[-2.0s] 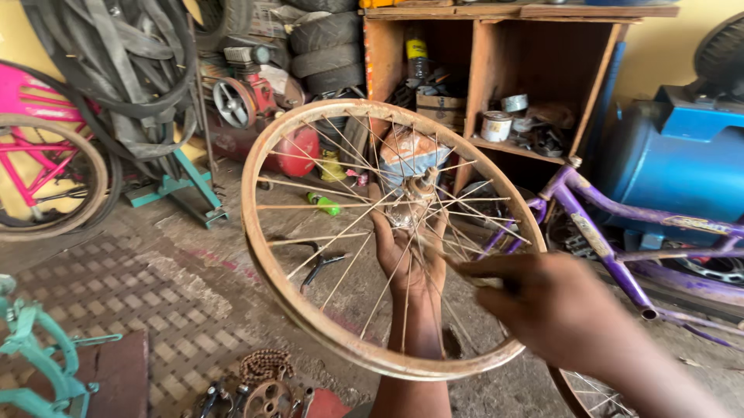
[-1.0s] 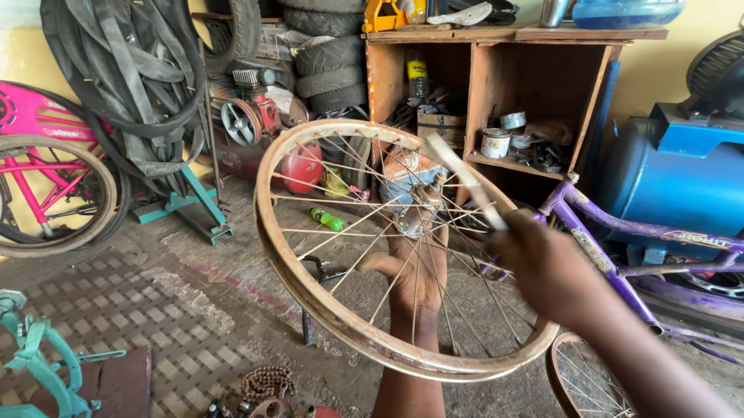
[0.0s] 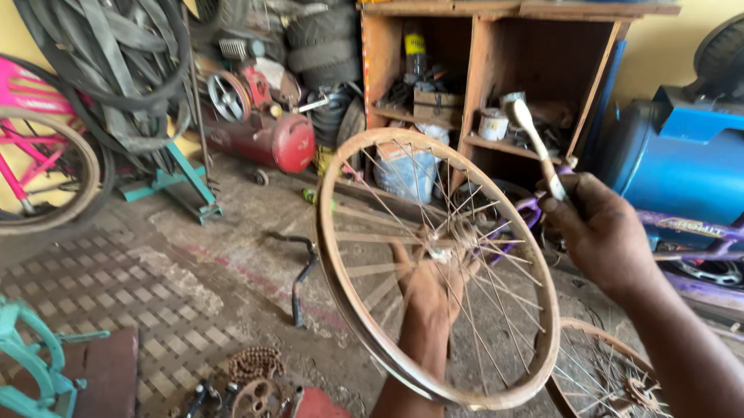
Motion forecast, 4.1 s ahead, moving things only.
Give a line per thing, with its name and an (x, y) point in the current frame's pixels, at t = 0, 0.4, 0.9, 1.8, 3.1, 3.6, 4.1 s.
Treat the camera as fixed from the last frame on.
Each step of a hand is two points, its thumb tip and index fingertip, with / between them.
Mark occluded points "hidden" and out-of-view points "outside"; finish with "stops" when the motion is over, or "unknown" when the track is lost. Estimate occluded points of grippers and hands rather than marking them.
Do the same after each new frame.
rusty spoked bicycle wheel: (438, 258) (428, 284) (445, 282) (467, 273) (412, 298) (404, 292) (394, 291)
white toothbrush: (539, 149) (507, 277) (473, 272) hidden (447, 311) (415, 304) hidden
left hand: (414, 237)/(397, 229) (393, 270)/(422, 255) (416, 266)/(426, 263) (443, 264)/(428, 252) (406, 238)/(407, 225) (386, 226)/(387, 219) (378, 229)/(381, 221)
right hand: (547, 208)/(546, 205) (518, 298)/(517, 273) (501, 287)/(481, 275) (510, 277)/(493, 261) (468, 331)/(459, 319) (432, 314)/(418, 304) (423, 313)/(407, 304)

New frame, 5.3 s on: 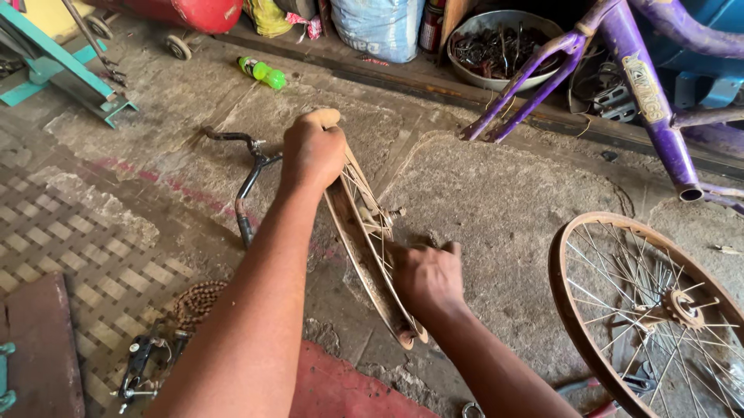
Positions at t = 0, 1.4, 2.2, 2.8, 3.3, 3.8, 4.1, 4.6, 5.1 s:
rusty spoked bicycle wheel: (367, 226) (393, 191) (363, 204) (343, 204) (342, 211) (354, 201) (352, 205) (341, 203) (353, 202)
white toothbrush: hidden (557, 148) (384, 238) (353, 222) (347, 238) (363, 208) (381, 237) (363, 245) (386, 230)
left hand: (331, 129)/(335, 116) (391, 122)/(389, 62) (353, 127)/(314, 85) (302, 151)/(279, 102) (297, 153)/(274, 110) (315, 143)/(289, 98) (317, 143)/(292, 99) (305, 140)/(286, 97) (341, 118)/(295, 90)
right hand: (408, 258)/(388, 244) (537, 196)/(524, 189) (406, 266)/(397, 243) (364, 244)/(356, 231) (359, 256)/(351, 242) (367, 235)/(360, 227) (391, 261)/(380, 246) (387, 266)/(377, 253) (378, 265)/(376, 258)

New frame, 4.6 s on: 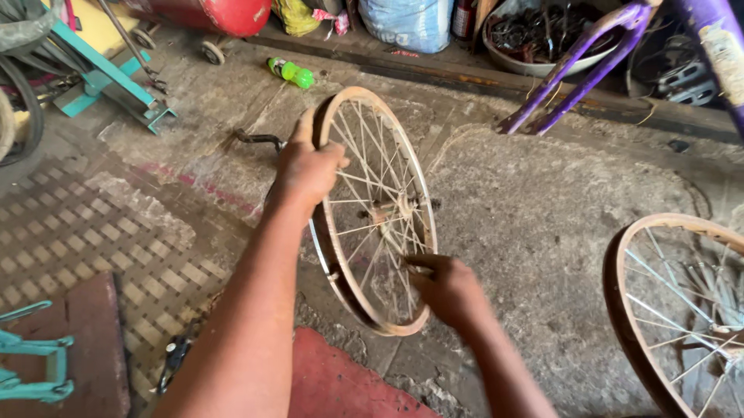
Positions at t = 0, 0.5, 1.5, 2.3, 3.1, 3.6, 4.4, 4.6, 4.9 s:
rusty spoked bicycle wheel: (378, 211) (390, 211) (384, 212) (380, 215) (390, 210) (379, 208) (393, 213) (388, 209) (402, 210)
white toothbrush: (401, 253) (425, 238) (429, 268) (404, 241) (410, 233) (415, 248) (401, 218) (403, 235) (422, 226)
left hand: (340, 148)/(321, 105) (377, 125)/(330, 98) (350, 131)/(323, 100) (341, 140)/(316, 111) (356, 133)/(331, 97) (342, 136)/(318, 100) (367, 143)/(338, 97) (357, 141)/(330, 98) (379, 141)/(350, 99)
right hand: (426, 276)/(416, 261) (416, 275)/(415, 266) (452, 302)/(446, 290) (421, 265)/(417, 252) (425, 263)/(420, 250) (438, 258)/(431, 251) (413, 240)/(412, 250) (431, 255)/(416, 243) (441, 248)/(444, 263)

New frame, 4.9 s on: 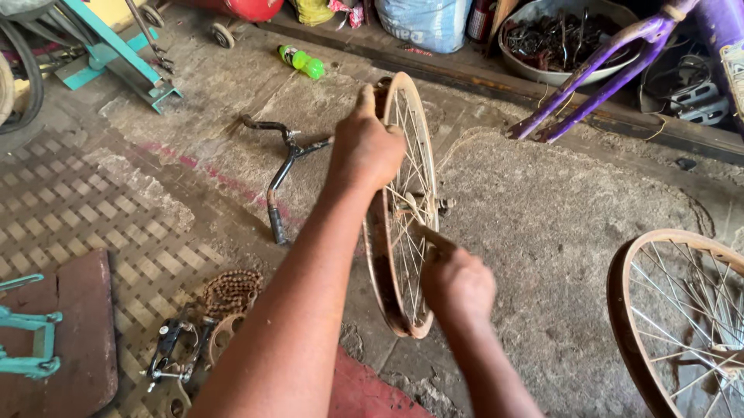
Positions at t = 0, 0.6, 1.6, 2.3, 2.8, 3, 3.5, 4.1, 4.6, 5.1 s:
rusty spoked bicycle wheel: (403, 206) (403, 205) (400, 201) (390, 199) (397, 202) (396, 205) (378, 203) (383, 202) (386, 206) (396, 214)
white toothbrush: (421, 223) (424, 240) (414, 228) (402, 226) (434, 250) (424, 232) (421, 249) (393, 244) (403, 227) (427, 233)
left hand: (386, 133)/(359, 88) (412, 106)/(380, 94) (392, 131)/(379, 115) (372, 133)/(358, 111) (394, 135)/(359, 106) (405, 120)/(375, 111) (377, 129)/(346, 96) (380, 127)/(338, 97) (388, 135)/(358, 114) (407, 146)/(379, 120)
right hand: (439, 247)/(440, 262) (425, 277)/(414, 272) (429, 260)/(427, 254) (412, 262)/(411, 256) (430, 283)/(424, 284) (419, 268)/(407, 266) (432, 285)/(434, 271) (413, 276)/(411, 263) (426, 259)/(414, 240) (417, 250)/(413, 235)

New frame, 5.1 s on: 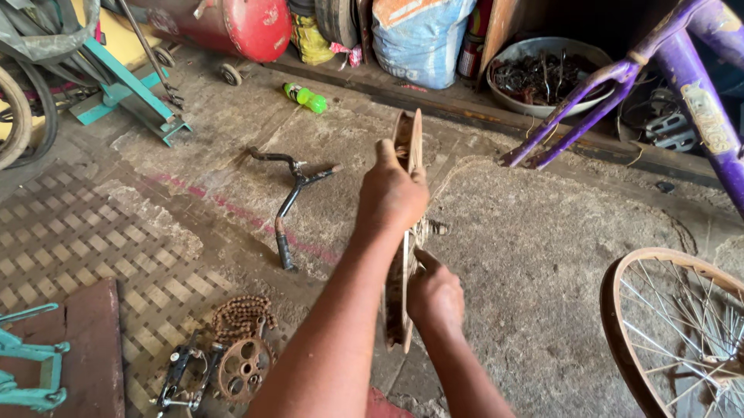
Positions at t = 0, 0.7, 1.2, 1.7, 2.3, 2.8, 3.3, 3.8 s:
rusty spoked bicycle wheel: (406, 232) (410, 225) (456, 298) (523, 359) outside outside (517, 244) (479, 286)
white toothbrush: (434, 250) (463, 258) (514, 267) outside outside outside (648, 229) (570, 207)
left hand: (415, 171)/(389, 148) (424, 227)/(373, 153) (452, 236)/(438, 206) (540, 302)/(523, 269) unknown
right hand: (425, 267)/(420, 253) (469, 284)/(461, 287) (515, 294)/(505, 293) outside outside outside (671, 280)/(659, 256) (590, 255)/(580, 225)

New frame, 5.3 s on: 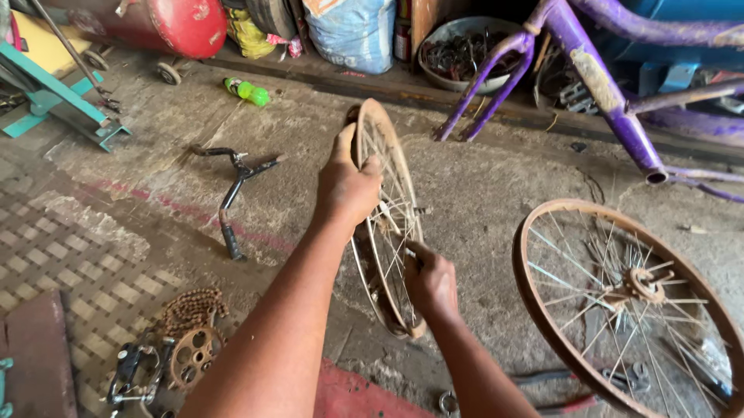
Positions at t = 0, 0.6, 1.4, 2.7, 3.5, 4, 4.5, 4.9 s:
rusty spoked bicycle wheel: (386, 218) (389, 221) (400, 235) (400, 238) (392, 237) (396, 236) (396, 236) (401, 233)
white toothbrush: (399, 235) (403, 260) (437, 277) (416, 255) (411, 269) (408, 278) (412, 268) (411, 269)
left hand: (369, 164)/(348, 128) (381, 160)/(342, 127) (386, 159)/(366, 154) (386, 162)/(368, 155) (369, 168)/(356, 159) (375, 166)/(363, 157) (377, 165)/(363, 155) (383, 164)/(369, 154)
right hand: (413, 256)/(406, 246) (409, 291)/(403, 290) (458, 303)/(450, 292) (429, 275)/(419, 263) (410, 277)/(407, 264) (413, 288)/(407, 274) (424, 288)/(416, 273) (423, 289)/(420, 281)

